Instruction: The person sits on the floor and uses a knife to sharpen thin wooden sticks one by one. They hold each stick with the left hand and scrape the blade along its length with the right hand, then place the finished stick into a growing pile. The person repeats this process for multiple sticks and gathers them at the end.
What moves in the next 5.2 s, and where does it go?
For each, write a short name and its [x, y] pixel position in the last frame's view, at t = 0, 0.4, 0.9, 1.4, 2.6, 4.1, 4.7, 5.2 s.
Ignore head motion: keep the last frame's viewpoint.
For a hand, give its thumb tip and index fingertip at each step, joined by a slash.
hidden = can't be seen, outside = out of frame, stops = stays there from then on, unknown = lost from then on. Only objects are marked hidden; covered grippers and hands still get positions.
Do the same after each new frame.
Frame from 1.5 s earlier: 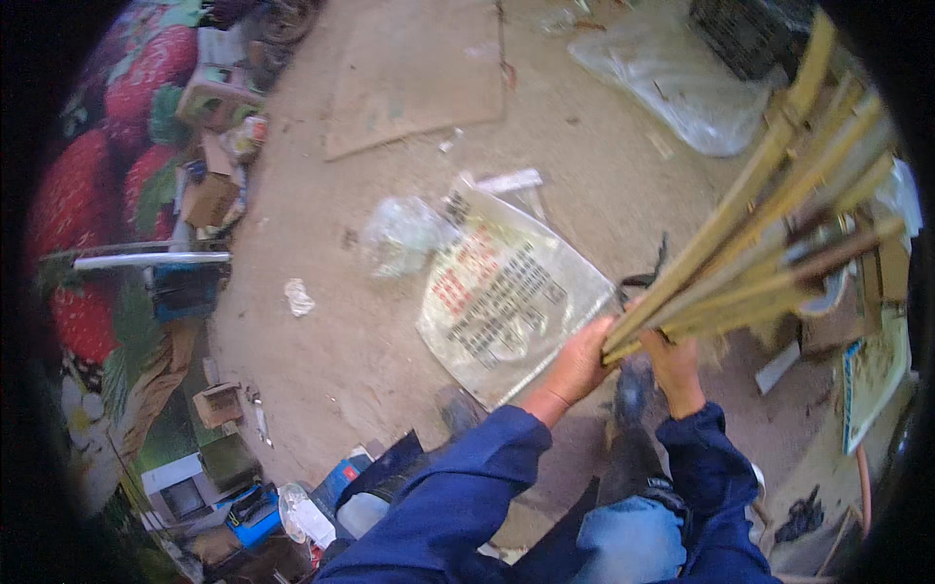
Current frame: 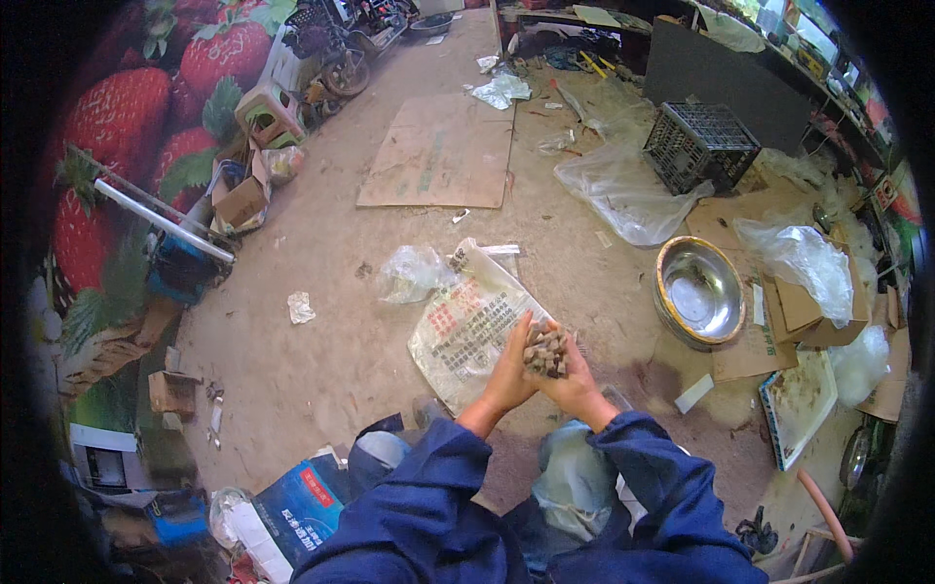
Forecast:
bundle of thin wooden sticks: [545, 352] [538, 371] [530, 372] [501, 416] [495, 433] [440, 436] [361, 482] [347, 483]
left hand: [550, 366]/[528, 314] [544, 382]/[525, 341] [542, 384]/[519, 343] [520, 422]/[504, 388] [506, 439]/[485, 404] [467, 436]/[445, 416] [211, 449]/[211, 391] [224, 434]/[245, 416]
right hand: [525, 374]/[543, 324] [513, 391]/[529, 349] [508, 385]/[530, 350] [471, 431]/[494, 392] [460, 454]/[483, 414] [519, 427]/[475, 394] [442, 508]/[423, 437] [403, 513]/[392, 472]

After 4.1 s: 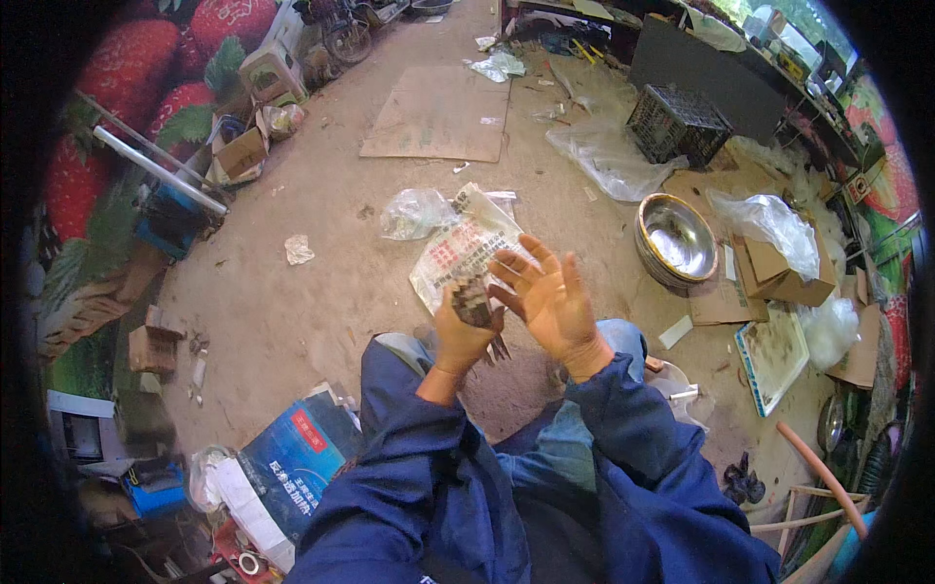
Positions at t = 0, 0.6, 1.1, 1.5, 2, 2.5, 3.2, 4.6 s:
bundle of thin wooden sticks: [475, 308] [415, 326] [375, 368] [389, 377] [394, 389] [398, 394] [410, 400] [420, 366]
left hand: [501, 305]/[480, 288] [276, 254]/[276, 216] [248, 309]/[271, 296] [270, 320]/[235, 303] [361, 395]/[368, 375] [371, 397]/[374, 383] [361, 428]/[366, 392] [364, 411]/[354, 388]
right hand: [565, 258]/[521, 243] [478, 381]/[461, 305] [429, 405]/[417, 363] [430, 405]/[418, 368] [430, 399]/[415, 375] [470, 412]/[450, 368] [459, 390]/[452, 379] [514, 321]/[509, 325]

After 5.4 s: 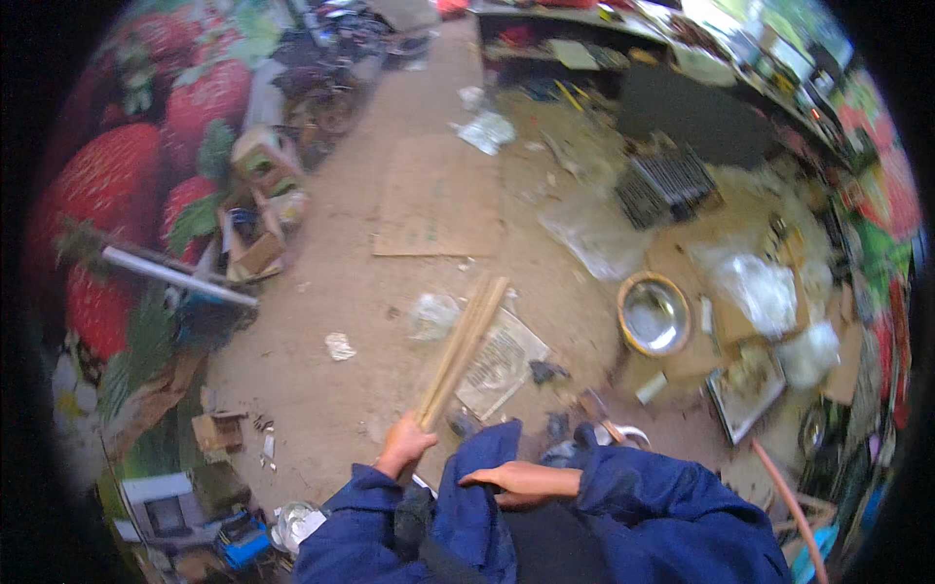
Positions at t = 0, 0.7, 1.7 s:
bundle of thin wooden sticks: [443, 383] [363, 354] [265, 282]
left hand: [434, 438]/[419, 422] [357, 392]/[347, 372] [260, 302]/[254, 309]
right hand: [496, 501]/[461, 485] [374, 442]/[339, 439] [253, 205]/[252, 212]

